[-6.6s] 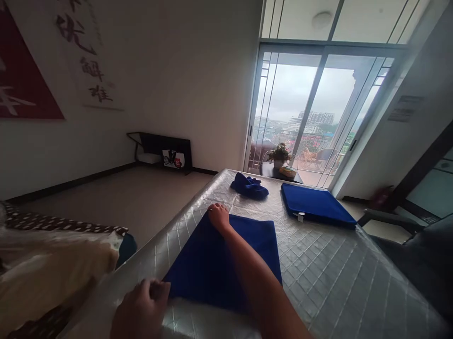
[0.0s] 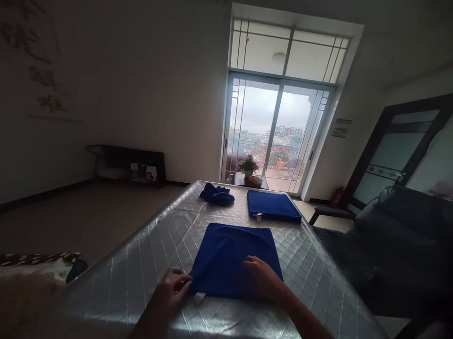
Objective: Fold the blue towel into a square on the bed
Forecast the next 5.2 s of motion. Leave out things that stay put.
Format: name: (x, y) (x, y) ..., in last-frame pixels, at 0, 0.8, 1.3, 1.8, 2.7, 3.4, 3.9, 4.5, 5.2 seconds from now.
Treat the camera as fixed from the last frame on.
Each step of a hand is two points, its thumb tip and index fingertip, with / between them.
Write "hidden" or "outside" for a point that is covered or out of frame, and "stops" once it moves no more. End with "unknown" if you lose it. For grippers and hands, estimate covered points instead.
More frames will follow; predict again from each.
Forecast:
blue towel: (235, 259) (239, 256) (230, 278) (241, 232) (236, 256) stops
left hand: (197, 280)/(198, 286) (182, 268)/(183, 262) (197, 205)/(195, 204) unknown
right hand: (249, 277)/(244, 281) (298, 293)/(291, 287) (298, 224)/(297, 224) (288, 251)/(284, 251) (285, 300)/(276, 300) (264, 277)/(269, 263) (263, 278)/(268, 263) (264, 279)/(267, 263) (263, 270)/(267, 257)

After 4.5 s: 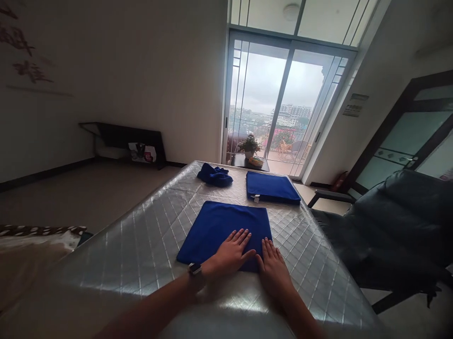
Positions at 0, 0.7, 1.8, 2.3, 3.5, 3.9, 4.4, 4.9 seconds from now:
left hand: (253, 252)/(252, 235) (203, 250)/(198, 231) (249, 230)/(246, 219) (214, 223)/(207, 212) (215, 221)/(205, 212) (262, 225)/(258, 215) (240, 214)/(235, 206) (224, 210)/(216, 202)
right hand: (257, 256)/(262, 241) (257, 248)/(262, 236) (256, 231)/(261, 221) (256, 230)/(262, 221) (257, 216)/(262, 210) stops

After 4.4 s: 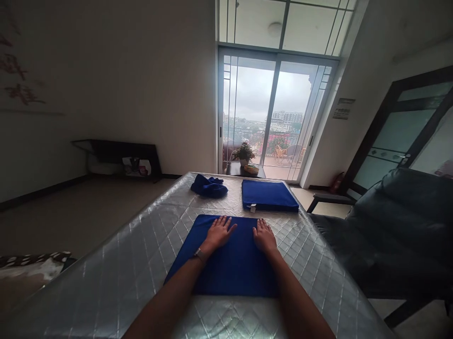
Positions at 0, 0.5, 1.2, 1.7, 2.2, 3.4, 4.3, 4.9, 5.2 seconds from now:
left hand: (235, 227)/(230, 218) (218, 224)/(210, 215) (209, 223)/(202, 216) (210, 224)/(202, 215) (245, 226)/(241, 218) (216, 224)/(209, 215) (215, 224)/(208, 216) (263, 226)/(262, 219) (253, 227)/(250, 218)

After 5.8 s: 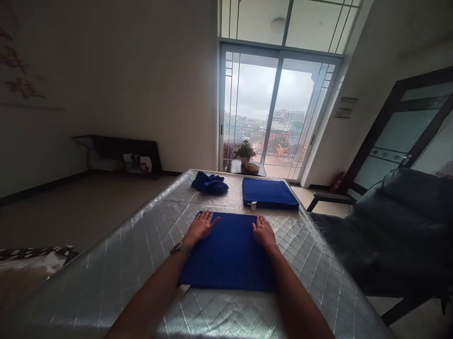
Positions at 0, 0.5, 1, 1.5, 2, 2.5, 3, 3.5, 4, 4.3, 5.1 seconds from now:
left hand: (219, 219)/(213, 212) (216, 218)/(209, 211) (216, 219)/(209, 211) (217, 219)/(209, 211) (265, 226)/(262, 218) (244, 223)/(239, 215) (216, 218)/(208, 211) (216, 218)/(208, 211) (216, 218)/(208, 211) (215, 216)/(207, 208) (241, 231)/(236, 220)

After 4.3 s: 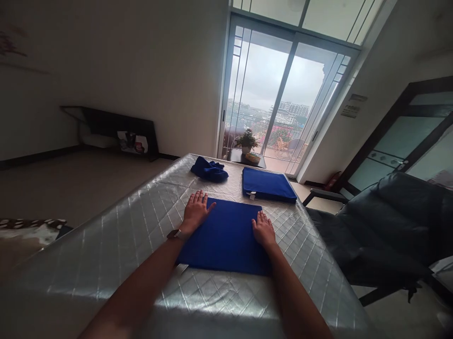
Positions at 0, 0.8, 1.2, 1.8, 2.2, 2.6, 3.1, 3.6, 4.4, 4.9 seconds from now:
left hand: (214, 202)/(206, 193) (238, 218)/(234, 208) (212, 213)/(207, 203) (213, 213)/(207, 203) (213, 213)/(207, 203) (212, 213)/(207, 203) (212, 214)/(207, 203) (234, 217)/(228, 206) (212, 222)/(208, 210) (207, 221)/(201, 209)
right hand: (253, 220)/(259, 212) (253, 220)/(258, 213) (254, 220)/(259, 212) (254, 221)/(258, 213) (253, 231)/(258, 222) stops

